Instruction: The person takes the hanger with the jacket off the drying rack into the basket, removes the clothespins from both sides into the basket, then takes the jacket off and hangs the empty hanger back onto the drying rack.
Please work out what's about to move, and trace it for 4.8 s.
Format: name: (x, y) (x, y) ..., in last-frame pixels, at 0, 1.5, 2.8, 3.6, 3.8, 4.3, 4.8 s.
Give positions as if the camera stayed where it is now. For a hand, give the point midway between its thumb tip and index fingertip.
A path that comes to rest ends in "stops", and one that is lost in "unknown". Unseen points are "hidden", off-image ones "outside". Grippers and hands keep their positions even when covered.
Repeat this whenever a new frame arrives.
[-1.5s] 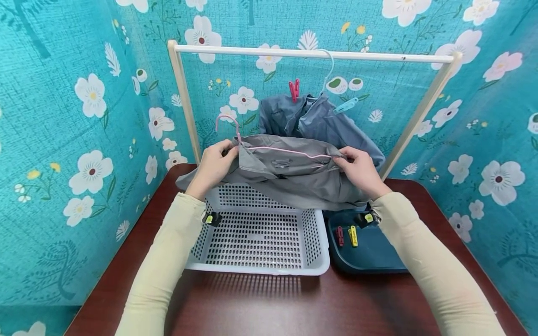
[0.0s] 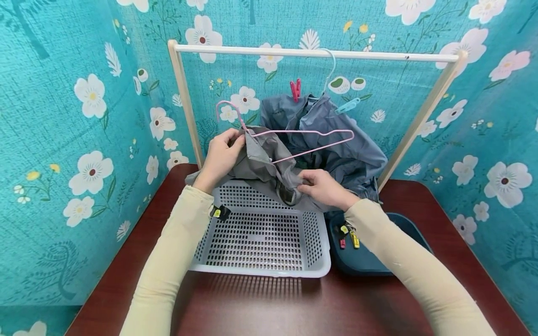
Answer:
gray jacket: (266, 171) (281, 191) stops
pink wire hanger: (248, 137) (262, 158) (287, 155) (303, 151) (305, 150) (314, 150) (317, 150)
left hand: (249, 138) (262, 155) (252, 157) (251, 162) (249, 164) (249, 169) (247, 170)
right hand: (303, 188) (320, 161) (337, 167) (353, 163) (356, 164) (366, 163) (369, 164)

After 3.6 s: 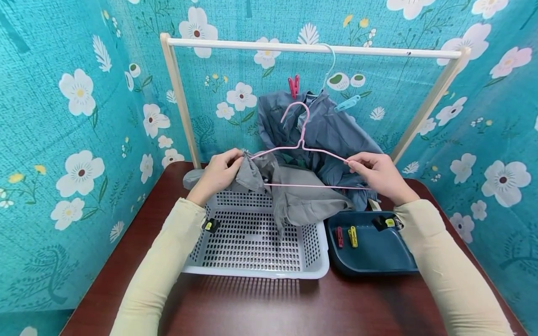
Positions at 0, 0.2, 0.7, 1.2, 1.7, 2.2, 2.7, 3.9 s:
pink wire hanger: (301, 149) (303, 149) (313, 149) (316, 149) (322, 148) (328, 145) (330, 139) (310, 142)
left hand: (248, 161) (246, 164) (246, 168) (244, 170) (237, 168) (229, 172) (244, 183) (274, 212)
right hand: (352, 163) (355, 163) (365, 163) (369, 163) (374, 163) (382, 161) (381, 160) (361, 160)

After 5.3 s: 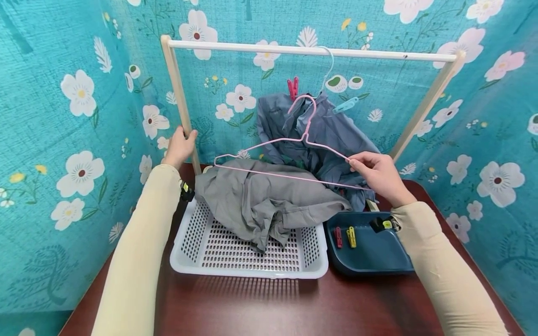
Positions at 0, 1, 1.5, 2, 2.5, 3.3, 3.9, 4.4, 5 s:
pink wire hanger: (303, 143) (283, 100) (277, 83) (272, 81) (259, 93) (232, 91) (214, 91) (207, 89) (206, 89)
right hand: (354, 161) (331, 131) (324, 115) (317, 112) (307, 121) (277, 121) (259, 121) (251, 124) (260, 135)

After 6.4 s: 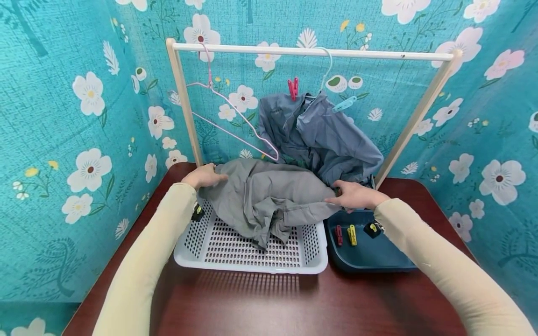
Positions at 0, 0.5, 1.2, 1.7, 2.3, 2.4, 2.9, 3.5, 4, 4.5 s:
left hand: (225, 170) (232, 176) (223, 167) (237, 159) (251, 182) (254, 187) (244, 176) (241, 171) (250, 176) (248, 163)
right hand: (333, 193) (321, 193) (325, 182) (310, 173) (294, 202) (292, 206) (304, 184) (300, 178) (288, 183) (294, 170)

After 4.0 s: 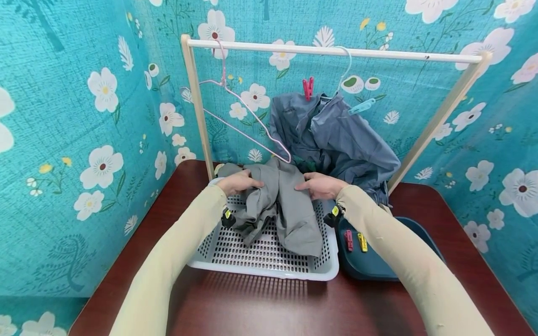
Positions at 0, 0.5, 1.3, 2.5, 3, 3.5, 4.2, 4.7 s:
gray jacket: (276, 203) (279, 194) (280, 197) (276, 208) (278, 208) (279, 200) (275, 196) (268, 212)
left hand: (260, 176) (259, 163) (255, 174) (257, 172) (271, 178) (268, 168) (264, 166) (266, 202)
right hand: (299, 185) (306, 173) (309, 176) (307, 173) (297, 179) (299, 174) (300, 167) (290, 206)

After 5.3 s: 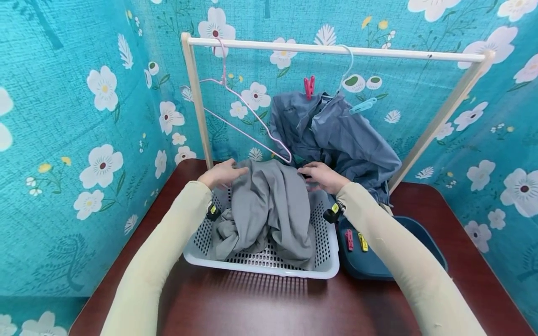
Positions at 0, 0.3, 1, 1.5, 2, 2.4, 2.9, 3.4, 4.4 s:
left hand: (246, 165) (256, 166) (265, 167) (266, 200) (272, 212) (270, 211) (256, 177) (256, 168) (265, 178)
right hand: (304, 170) (298, 169) (302, 168) (290, 196) (286, 207) (286, 206) (294, 177) (293, 170) (290, 183)

